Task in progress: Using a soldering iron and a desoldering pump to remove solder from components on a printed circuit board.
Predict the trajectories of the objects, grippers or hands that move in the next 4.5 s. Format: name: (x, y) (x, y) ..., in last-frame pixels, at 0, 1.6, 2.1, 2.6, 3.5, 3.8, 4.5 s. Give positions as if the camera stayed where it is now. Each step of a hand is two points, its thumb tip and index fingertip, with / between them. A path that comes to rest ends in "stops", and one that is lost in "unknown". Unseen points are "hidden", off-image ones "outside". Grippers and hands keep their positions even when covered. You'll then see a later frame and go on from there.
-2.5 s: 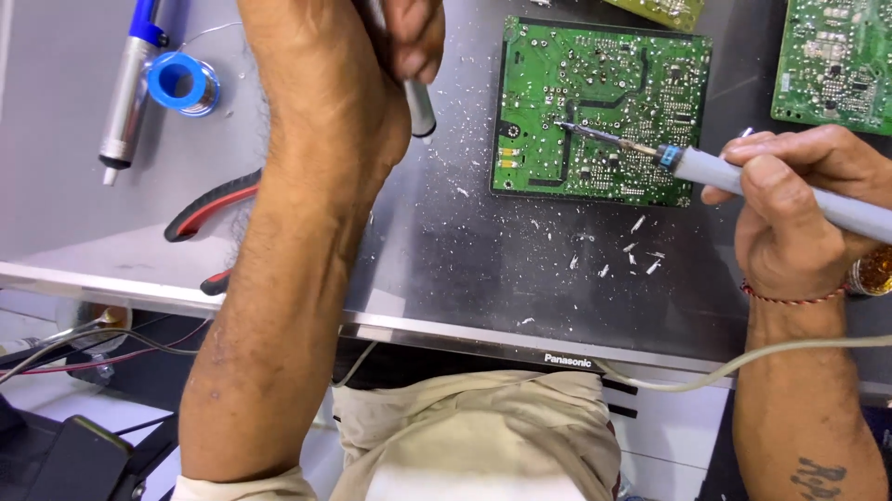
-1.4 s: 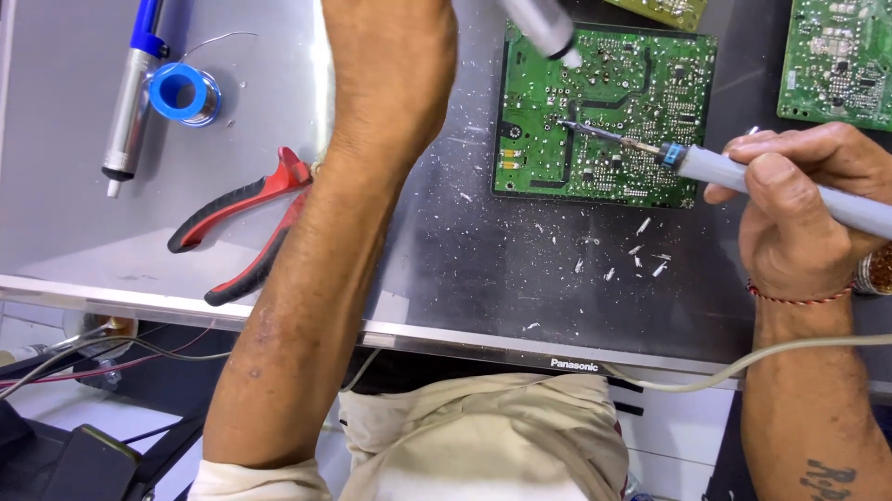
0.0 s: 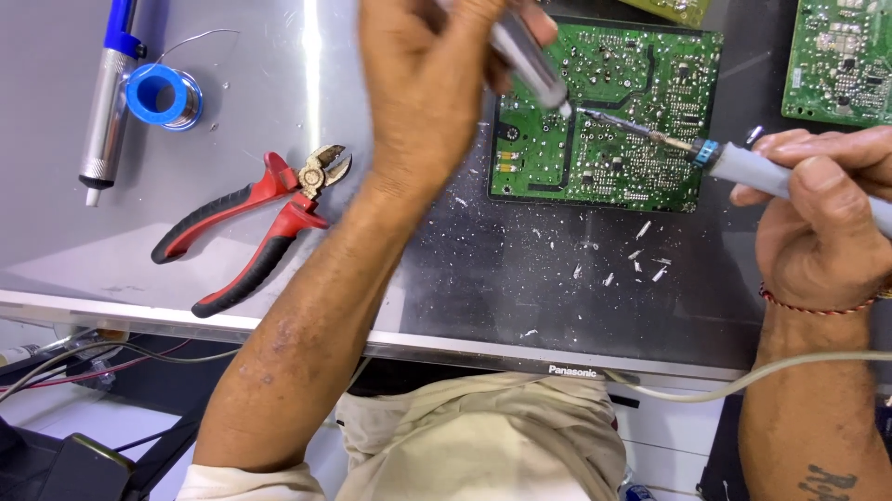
soldering iron with grey handle: (755, 171) (737, 176) (736, 178) (738, 179) (741, 182) (751, 177) (738, 176)
blue and silver desoldering pump: (516, 45) hidden hidden (530, 39) (541, 74) (466, 18) (488, 53)
right hand: (806, 170)/(795, 163) (786, 176)/(775, 164) (779, 166)/(770, 166) (777, 161)/(765, 160) (785, 170)/(774, 167) (794, 169)/(796, 165) (784, 169)/(779, 164)

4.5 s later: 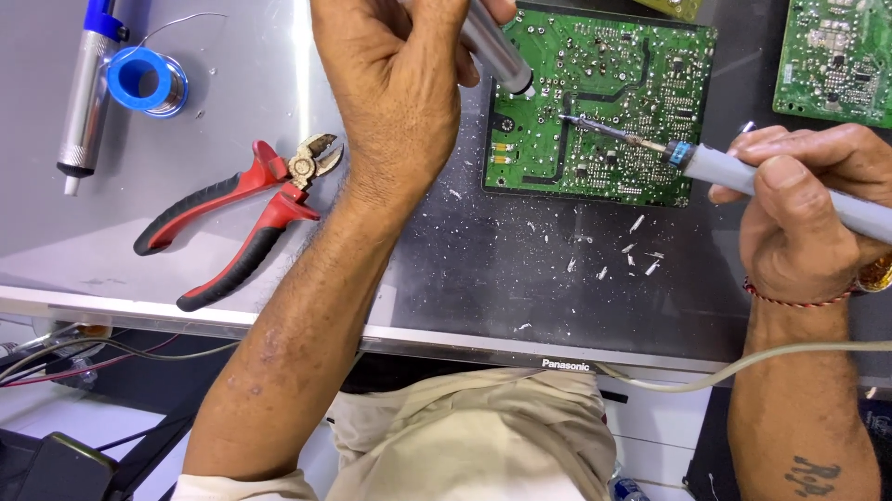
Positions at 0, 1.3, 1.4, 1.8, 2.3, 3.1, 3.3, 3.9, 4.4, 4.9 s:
blue and silver desoldering pump: (488, 39) (413, 32) (408, 32) (553, 6) (550, 25) (546, 61) (548, 63) (503, 17) (522, 34) (453, 41)

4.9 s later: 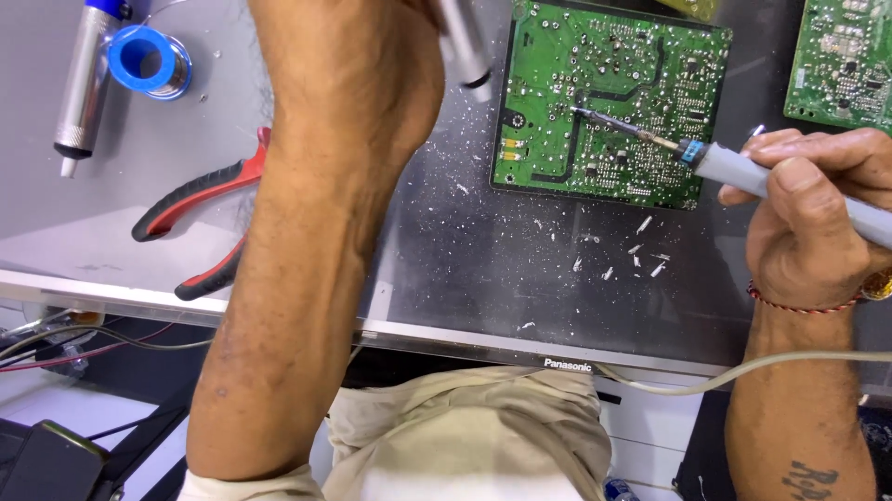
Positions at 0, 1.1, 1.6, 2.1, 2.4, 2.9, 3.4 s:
blue and silver desoldering pump: (461, 35) (564, 36) (560, 38) (566, 47) (569, 53) (532, 26) (513, 13)
left hand: (386, 83)/(400, 94) outside outside/(583, 9) unknown

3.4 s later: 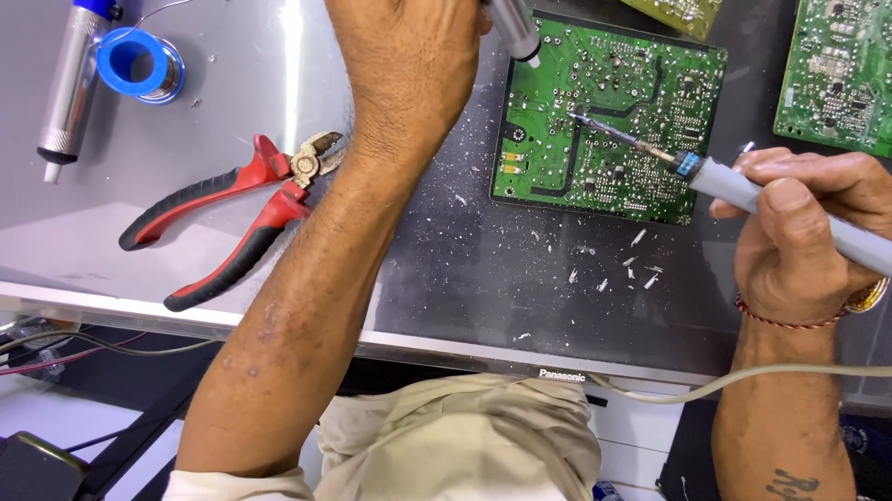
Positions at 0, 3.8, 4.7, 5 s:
soldering iron with grey handle: (733, 188) (807, 121) (793, 188) (777, 180)
blue and silver desoldering pump: (513, 24) hidden outside outside
left hand: (422, 67)/(421, 87) outside outside outside
right hand: (782, 187)/(779, 182) (831, 154)/(825, 141) (874, 178)/(811, 186) (857, 168)/(809, 172)

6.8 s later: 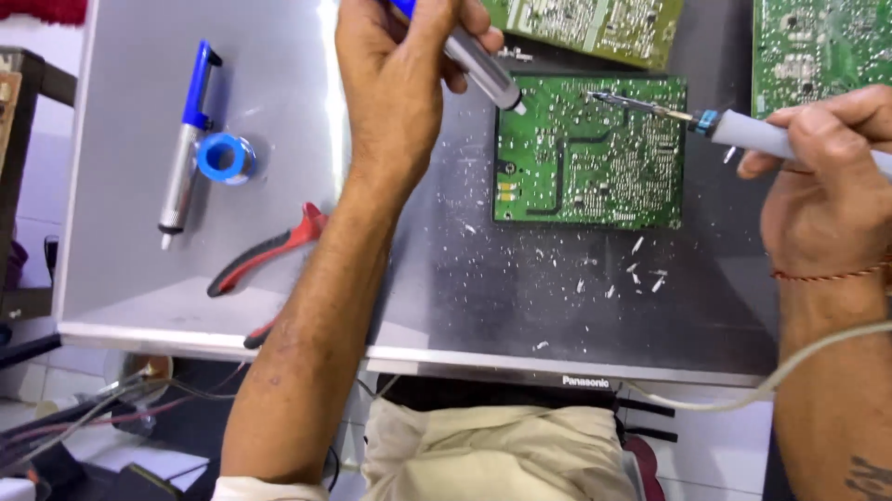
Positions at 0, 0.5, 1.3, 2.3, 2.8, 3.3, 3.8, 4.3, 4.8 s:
soldering iron with grey handle: (758, 136) (768, 130) (746, 145) (740, 142) (742, 146) (742, 144) (745, 142) (742, 142) (737, 144)
blue and silver desoldering pump: (464, 50) (499, 17) (480, 14) (488, 23) (527, 17) outside (466, 24) (452, 20) (431, 34)
left hand: outside/(470, 17) outside outside outside outside outside/(515, 4) outside outside outside
right hand: (809, 119)/(799, 126) (819, 105)/(802, 124) (787, 130)/(774, 133) (773, 123)/(762, 133) stops

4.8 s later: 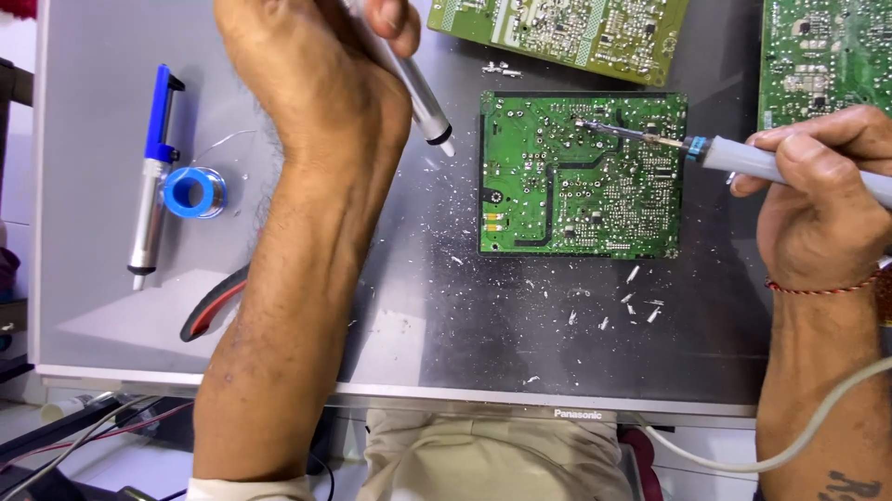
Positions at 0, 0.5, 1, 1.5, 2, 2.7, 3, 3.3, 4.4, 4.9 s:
blue and silver desoldering pump: (400, 63) (526, 35) (537, 60) (547, 74) (536, 59) (520, 55) (521, 59) (520, 58) (428, 80) (410, 69)
left hand: outside outside outside (547, 15)/(521, 1) (510, 3)/(497, 17) outside/(484, 46) outside/(511, 17) outside/(512, 9) outside/(390, 20) unknown

